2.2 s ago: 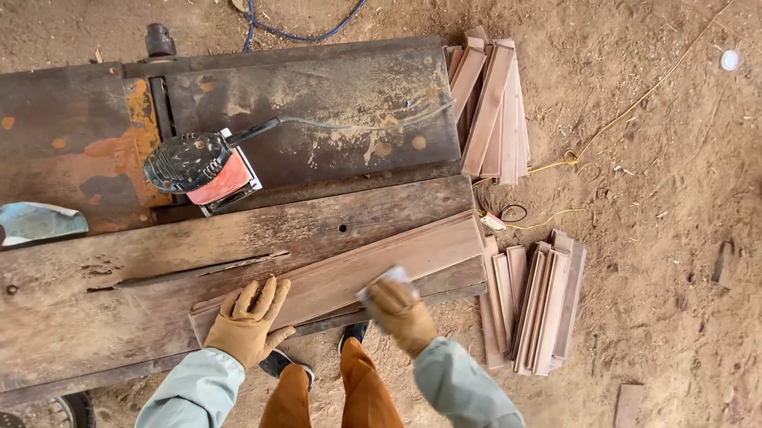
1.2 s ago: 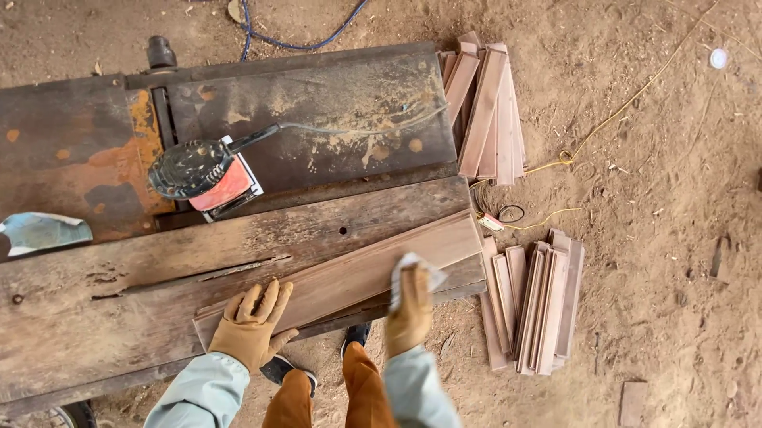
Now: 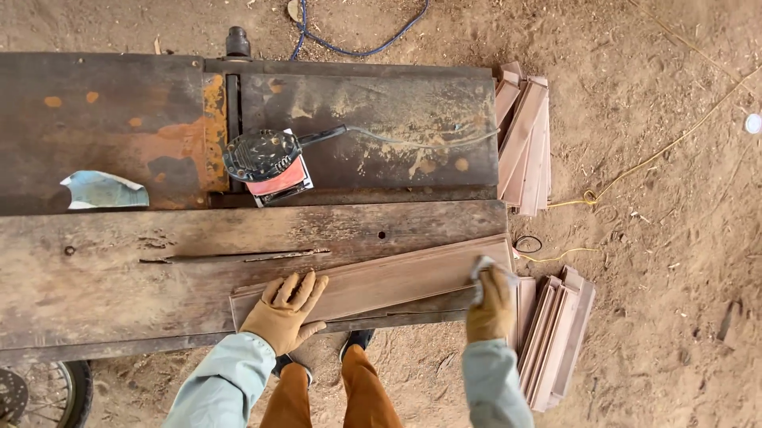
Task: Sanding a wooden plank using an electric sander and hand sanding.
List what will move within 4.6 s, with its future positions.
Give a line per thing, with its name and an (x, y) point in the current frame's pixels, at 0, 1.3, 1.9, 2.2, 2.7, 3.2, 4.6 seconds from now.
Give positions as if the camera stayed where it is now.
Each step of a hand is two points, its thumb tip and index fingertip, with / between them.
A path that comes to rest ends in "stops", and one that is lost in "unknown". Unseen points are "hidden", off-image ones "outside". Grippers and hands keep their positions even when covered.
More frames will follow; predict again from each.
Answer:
white sandpaper sheet: (488, 273) (439, 244) (506, 238) (360, 262) (433, 250) (476, 242) (480, 260)
right hand: (460, 281)/(461, 266) (441, 257)/(427, 252) (486, 248)/(480, 251) (354, 277)/(351, 265) (428, 257)/(429, 253) (471, 257)/(469, 248) (452, 272)/(455, 250)

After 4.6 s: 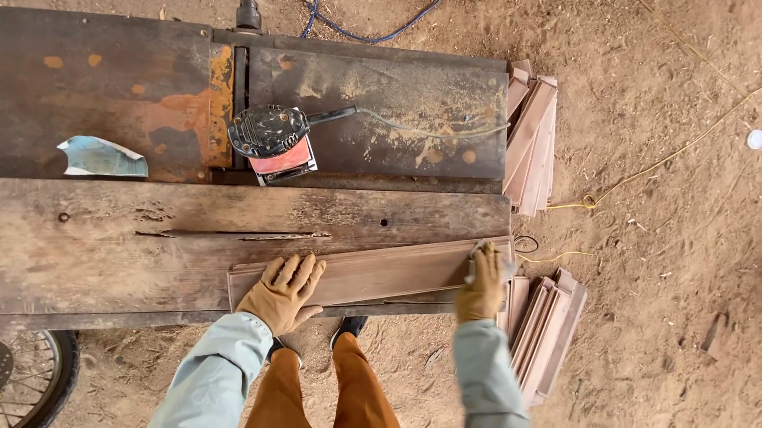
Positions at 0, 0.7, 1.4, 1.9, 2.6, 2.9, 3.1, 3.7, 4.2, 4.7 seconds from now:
white sandpaper sheet: (486, 262) (363, 280) (511, 247) (367, 279) (444, 288) (330, 279) (420, 279) (335, 277) (355, 287) (440, 270)
left hand: (320, 310)/(320, 264) (323, 309)/(324, 264) (325, 306)/(325, 260) (314, 307)/(319, 261) (252, 330)/(237, 270) (249, 334)/(239, 273) (250, 334)/(243, 273) (246, 330)/(241, 269) (248, 331)/(240, 270) (251, 324)/(243, 264)
right hand: (457, 272)/(461, 250) (423, 297)/(403, 264) (513, 262)/(514, 245) (371, 283)/(368, 277) (404, 291)/(400, 281) (332, 306)/(315, 274) (389, 292)/(390, 272) (329, 304)/(316, 273) (348, 310)/(342, 286) (427, 291)/(422, 271)

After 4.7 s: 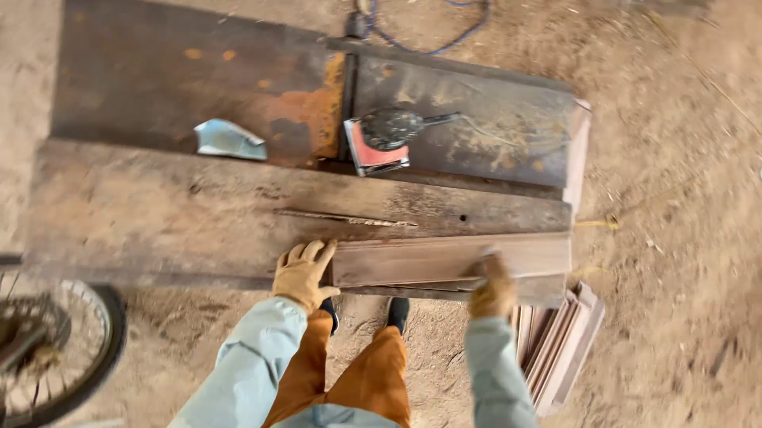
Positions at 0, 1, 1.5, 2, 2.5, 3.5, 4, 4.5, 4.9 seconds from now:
white sandpaper sheet: (492, 262) (482, 260) (414, 264) (391, 249) (389, 228) (363, 234) (458, 227) (519, 226) (381, 249)
left hand: (338, 294)/(333, 241) (327, 254)/(325, 230) (325, 251)/(325, 231) (335, 282)/(331, 246) (378, 275)/(371, 282) (369, 272)/(361, 274) (360, 277)/(349, 286) stops
right hand: (478, 280)/(475, 262) (482, 276)/(469, 262) (426, 283)/(413, 271) (409, 273)/(396, 260) (397, 257)/(380, 243) (364, 263)/(354, 250) (452, 252)/(445, 238) (519, 250)/(502, 237) (383, 280)/(366, 270)

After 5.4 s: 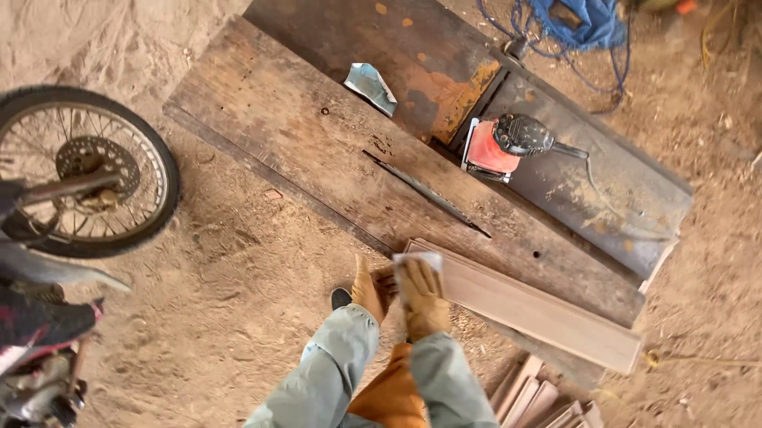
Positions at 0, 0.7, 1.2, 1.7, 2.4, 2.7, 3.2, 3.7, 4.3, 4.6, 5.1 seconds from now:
white sandpaper sheet: (418, 267) (506, 330) (366, 243) (331, 169) (309, 147) stops
red and black electric sander: (506, 143) (506, 143) (506, 143) (493, 160) (692, 402) outside (594, 364) (593, 358) (576, 337) (528, 309) (479, 280)
long grooved wooden plank: (519, 306) (490, 321) (488, 301) (488, 301) (488, 301) (508, 301) (514, 303) (511, 299) (506, 295) (505, 294) (500, 292)
left hand: (360, 258)/(395, 268) (362, 267)/(369, 276) (347, 233)/(354, 227) (321, 165)/(274, 132) (356, 273)/(359, 228) (427, 301)/(451, 247) (429, 294)/(452, 240) (431, 296)/(450, 240) (431, 293)/(452, 239) (426, 292)/(447, 232) (413, 287)/(440, 230)
right hand: (420, 296)/(405, 267) (484, 339)/(479, 317) (383, 280)/(388, 238) (494, 173)/(479, 117) (705, 413)/(750, 384) outside (609, 377)/(662, 377) (609, 369)/(657, 370) (590, 339)/(632, 328) (544, 314)/(575, 296) (487, 274)/(521, 262)

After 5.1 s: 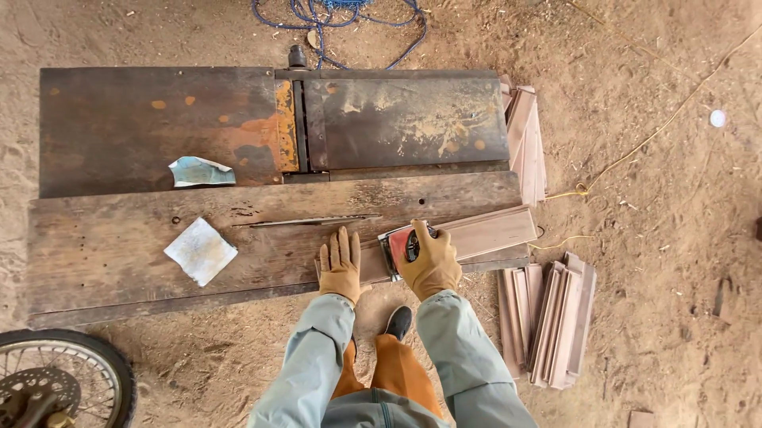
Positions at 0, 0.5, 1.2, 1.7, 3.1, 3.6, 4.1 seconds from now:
red and black electric sander: (407, 248) (483, 235) (542, 224) (527, 229) (404, 270) (387, 274) (403, 270)
left hand: (369, 289)/(354, 233) (371, 288)/(359, 238) (374, 290)/(360, 238) (361, 285)/(361, 238) (336, 285)/(350, 243) (340, 275)/(338, 244) (347, 275)/(342, 243)
right hand: (399, 247)/(415, 220) (481, 234)/(493, 206) (543, 221)/(561, 196) (529, 225)/(545, 198) (405, 270)/(416, 237) (387, 274)/(398, 244) (399, 268)/(412, 240)

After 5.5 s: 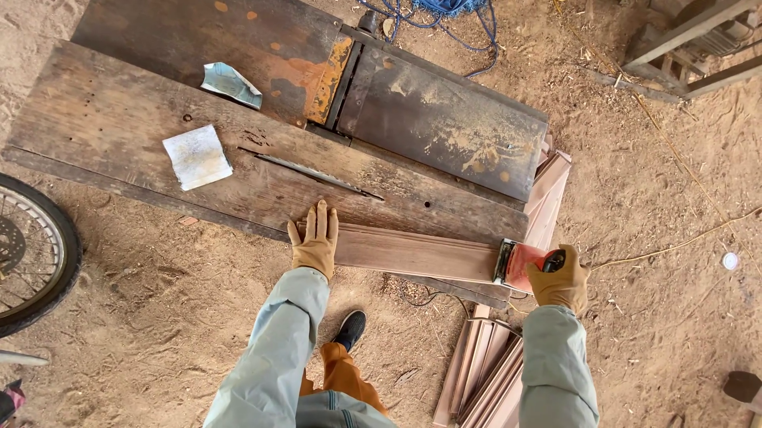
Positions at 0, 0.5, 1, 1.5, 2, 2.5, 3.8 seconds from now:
red and black electric sander: (527, 265) (514, 265) (453, 257) (393, 252) (358, 248) (366, 246) (508, 254)
right hand: (532, 266)/(561, 246) (516, 266)/(545, 247) (452, 256)/(477, 235) (392, 252)/(416, 228) (356, 248)/(381, 222) (362, 248)/(385, 222) (511, 254)/(541, 232)

